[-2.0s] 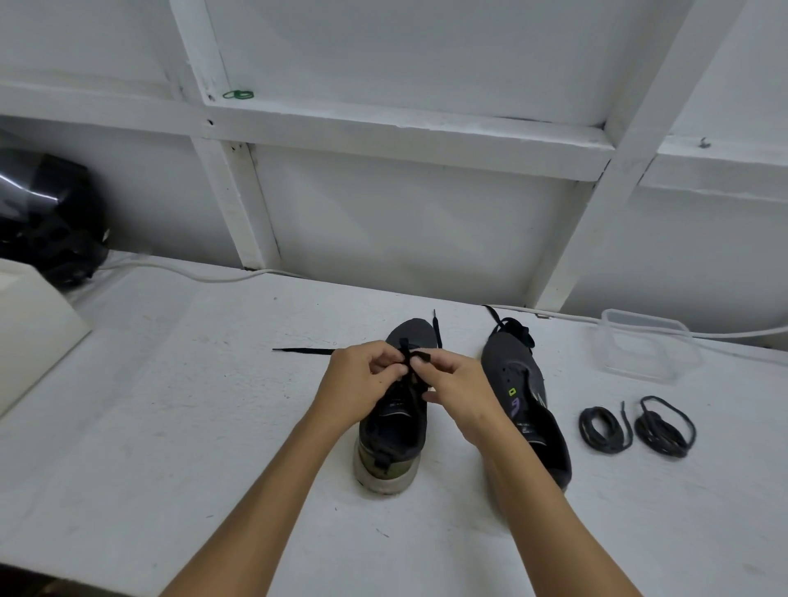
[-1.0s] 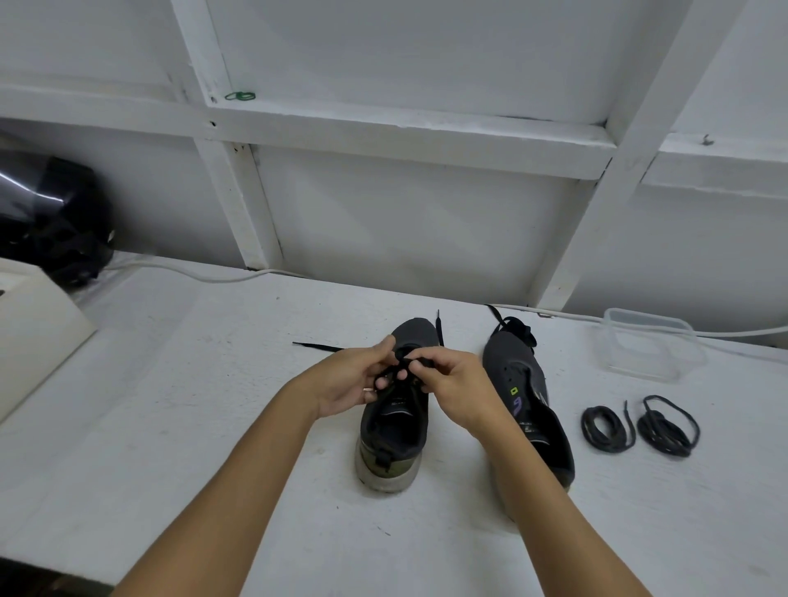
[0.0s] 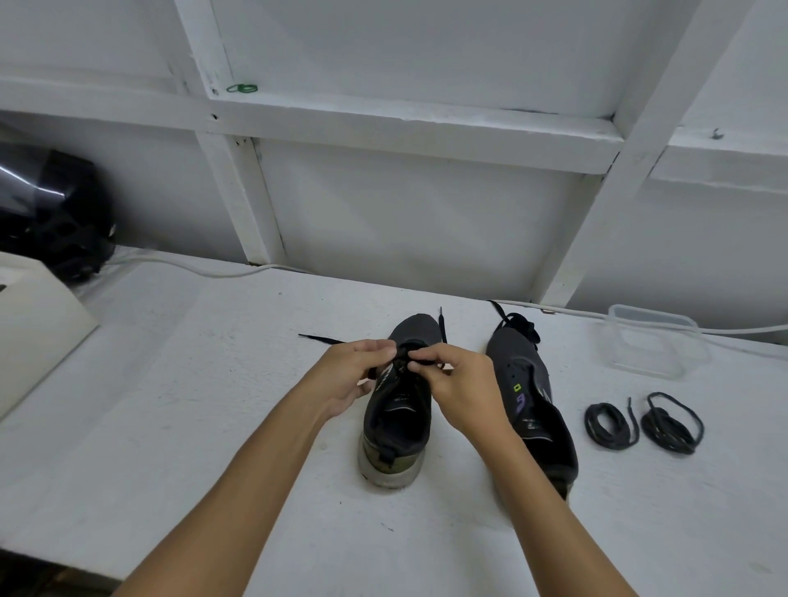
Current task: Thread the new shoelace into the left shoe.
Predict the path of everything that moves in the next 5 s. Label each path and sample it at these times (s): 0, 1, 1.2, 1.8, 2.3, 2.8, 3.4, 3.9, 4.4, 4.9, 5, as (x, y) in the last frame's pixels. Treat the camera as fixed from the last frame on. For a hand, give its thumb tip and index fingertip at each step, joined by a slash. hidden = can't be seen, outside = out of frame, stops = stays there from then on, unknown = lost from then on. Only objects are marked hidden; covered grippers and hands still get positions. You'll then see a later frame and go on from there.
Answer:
left hand: (395, 351)/(397, 346) (349, 361)/(363, 357) (336, 358)/(354, 357) (335, 344)/(351, 341) (343, 335)/(357, 336) (339, 338)/(347, 334) (377, 362)/(383, 355) (387, 382)/(370, 348) (372, 321)/(370, 380) (362, 356)/(366, 361) (363, 347)/(367, 348)
right hand: (417, 367)/(407, 359) (441, 372)/(434, 373) (434, 376)/(431, 381) (431, 352)/(427, 363) (433, 366)/(427, 385) (442, 359)/(436, 372) (408, 384)/(415, 394) (436, 376)/(451, 345) (432, 345)/(418, 401) (421, 360)/(422, 380) (425, 368)/(427, 372)

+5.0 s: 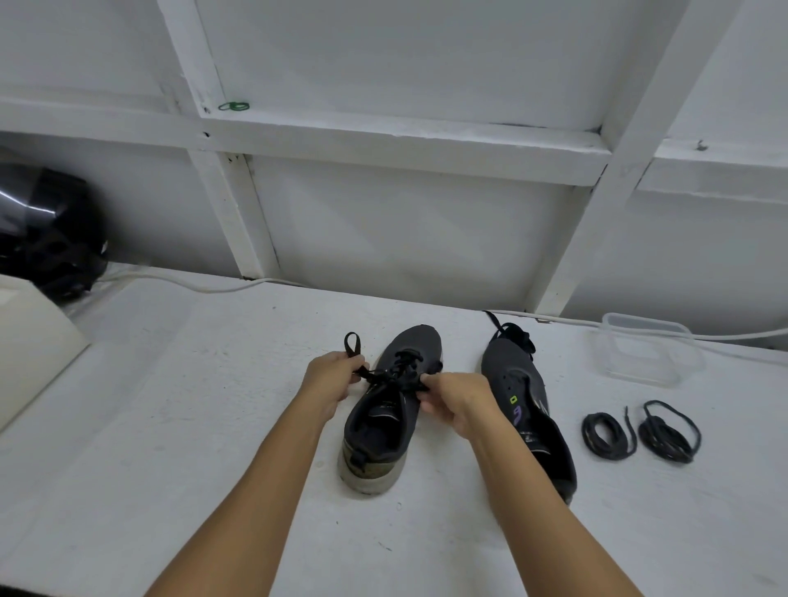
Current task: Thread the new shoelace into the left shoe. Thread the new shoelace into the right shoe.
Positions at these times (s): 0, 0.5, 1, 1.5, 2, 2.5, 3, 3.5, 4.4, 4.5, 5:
dark grey sneaker: (389, 409) (389, 409) (389, 409) (389, 409) (389, 409) (389, 409) (389, 409) (389, 409) (360, 393) stops
flat black shoelace: (395, 375) (399, 346) (396, 352) (393, 359) (400, 358) (394, 381) (394, 382) (377, 369) stops
dark grey sneaker: (526, 418) (526, 418) (526, 418) (526, 418) (526, 418) (526, 418) (526, 418) (526, 418) (526, 418) (526, 418) (539, 441)
left hand: (358, 361)/(362, 362) (393, 341)/(396, 324) (398, 344)/(405, 336) (389, 332)/(396, 345) (391, 354)/(409, 354) (352, 364)/(354, 357) (344, 363)/(349, 358) (371, 385)/(373, 391) (433, 364)/(441, 371) (471, 374)/(478, 378) (516, 405)/(490, 383)
right hand: (421, 381)/(422, 386) (414, 342)/(401, 332) (392, 344)/(388, 352) (407, 354)/(396, 354) (408, 354)/(398, 348) (419, 393)/(410, 398) (431, 399)/(427, 409) (414, 405)/(404, 403) (488, 369)/(479, 355) (527, 368)/(515, 354) (548, 409)/(541, 396)

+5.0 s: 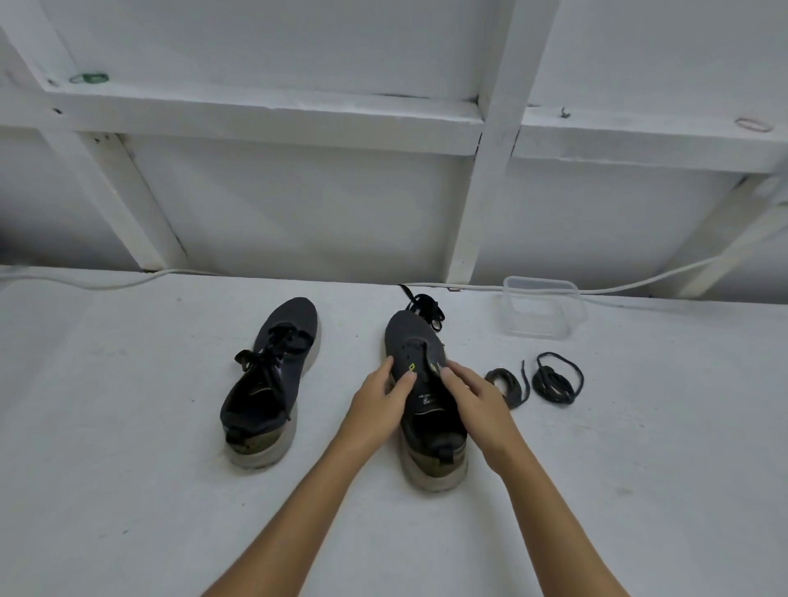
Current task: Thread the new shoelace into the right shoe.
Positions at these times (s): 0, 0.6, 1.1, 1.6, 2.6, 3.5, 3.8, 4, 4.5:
dark grey sneaker: (425, 400) (399, 414) stops
flat black shoelace: (425, 309) (425, 309) (422, 311) (424, 307) (412, 296) (405, 288) (404, 293) (409, 292) (404, 297)
left hand: (413, 370)/(395, 352) (375, 364)/(374, 355) (391, 312)/(397, 314) (425, 314)/(429, 306) (398, 268)/(401, 284) (392, 284)/(394, 304) (396, 300)/(413, 302) (400, 301)/(407, 314) (363, 286)/(367, 303)
right hand: (439, 370)/(435, 359) (426, 369)/(420, 370) (436, 334)/(433, 343) (441, 314)/(437, 314) (431, 279)/(422, 282) (400, 305)/(395, 277) (415, 303)/(402, 308) (413, 304)/(403, 313) (485, 295)/(498, 289)

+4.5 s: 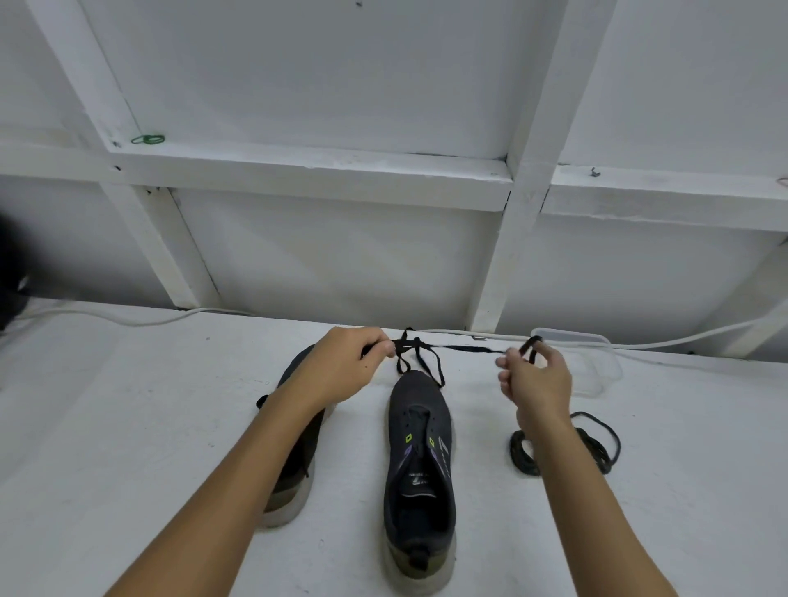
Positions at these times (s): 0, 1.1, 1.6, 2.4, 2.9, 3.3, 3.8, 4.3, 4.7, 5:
flat black shoelace: (428, 351) (445, 352) (455, 357) (459, 367) (436, 365) (453, 370) (464, 378) (458, 377) stops
left hand: (388, 340)/(391, 357) (384, 358)/(387, 378) (388, 361)/(390, 379) (389, 370)/(391, 388) (403, 371)/(404, 388) (408, 370)/(409, 386) (398, 375)/(402, 394) (398, 387)/(397, 408) (399, 391)/(401, 411) (389, 409)/(393, 424)
right hand: (513, 351)/(526, 345) (465, 359)/(462, 352) (452, 373)/(447, 368) (486, 358)/(494, 350) (453, 364)/(459, 360) (424, 367)/(423, 373) (416, 397)/(402, 397) (417, 395)/(402, 386) (420, 379)/(413, 381) (430, 377)/(425, 380)

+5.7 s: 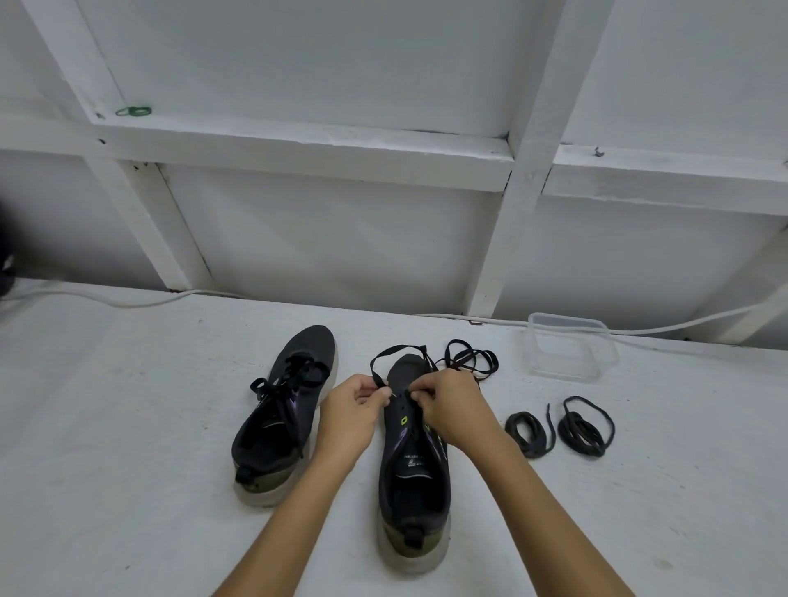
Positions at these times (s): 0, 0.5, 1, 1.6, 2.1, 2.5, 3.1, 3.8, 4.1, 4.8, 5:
left hand: (386, 392)/(388, 390) (390, 390)/(391, 393) (390, 394)/(393, 408) (411, 416)/(414, 396) (421, 393)/(423, 391) (413, 403)/(424, 399) (421, 401)/(425, 400) (416, 402)/(416, 407) (394, 385)/(397, 388) (420, 403)/(424, 396) (416, 382)/(417, 383)
right hand: (418, 389)/(408, 386) (407, 403)/(404, 398) (405, 402)/(400, 396) (431, 390)/(423, 398) (444, 390)/(429, 386) (447, 400)/(447, 387) (437, 398)/(438, 391) (428, 410)/(446, 385) (425, 412)/(427, 396) (443, 378)/(433, 379) (434, 381)/(427, 376)

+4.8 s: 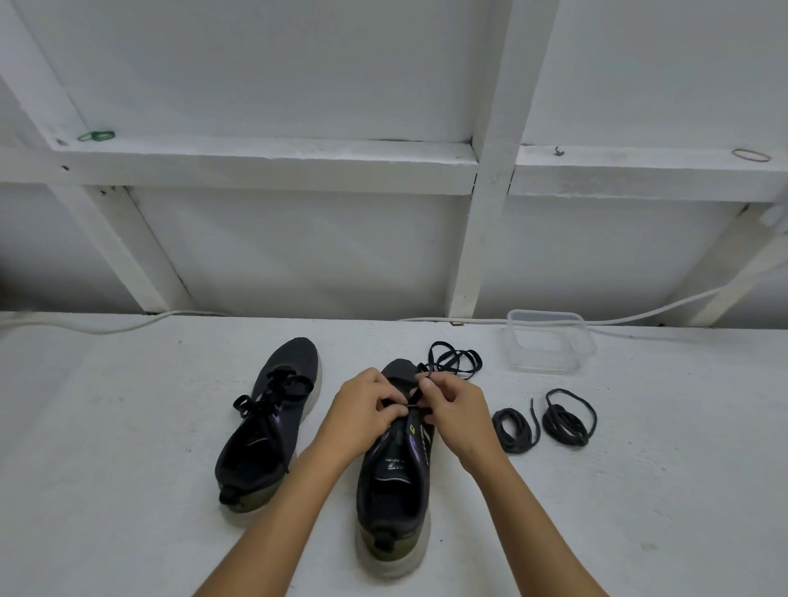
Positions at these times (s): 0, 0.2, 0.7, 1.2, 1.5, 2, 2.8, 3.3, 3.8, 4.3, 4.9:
dark grey sneaker: (394, 466) (395, 465) (393, 465) (399, 457) (401, 451) (379, 463) stops
flat black shoelace: (441, 366) (445, 365) (445, 366) (428, 364) (413, 367) (381, 376) (401, 391) (392, 325) (398, 396) (378, 384) (387, 321)
left hand: (404, 407)/(408, 401) (398, 387)/(399, 388) (396, 383)/(397, 379) (396, 411)/(385, 400) (414, 406)/(397, 387) (375, 420)/(362, 401) (375, 422)/(347, 394) stops
right hand: (425, 381)/(415, 383) (416, 384)/(408, 381) (402, 388)/(395, 386) (405, 368)/(396, 374) (408, 361)/(401, 369) (377, 356)/(369, 367) (385, 383)/(392, 421) (434, 214)/(414, 248) (387, 383)/(406, 407) (370, 379)/(370, 392) (395, 269)/(390, 284)

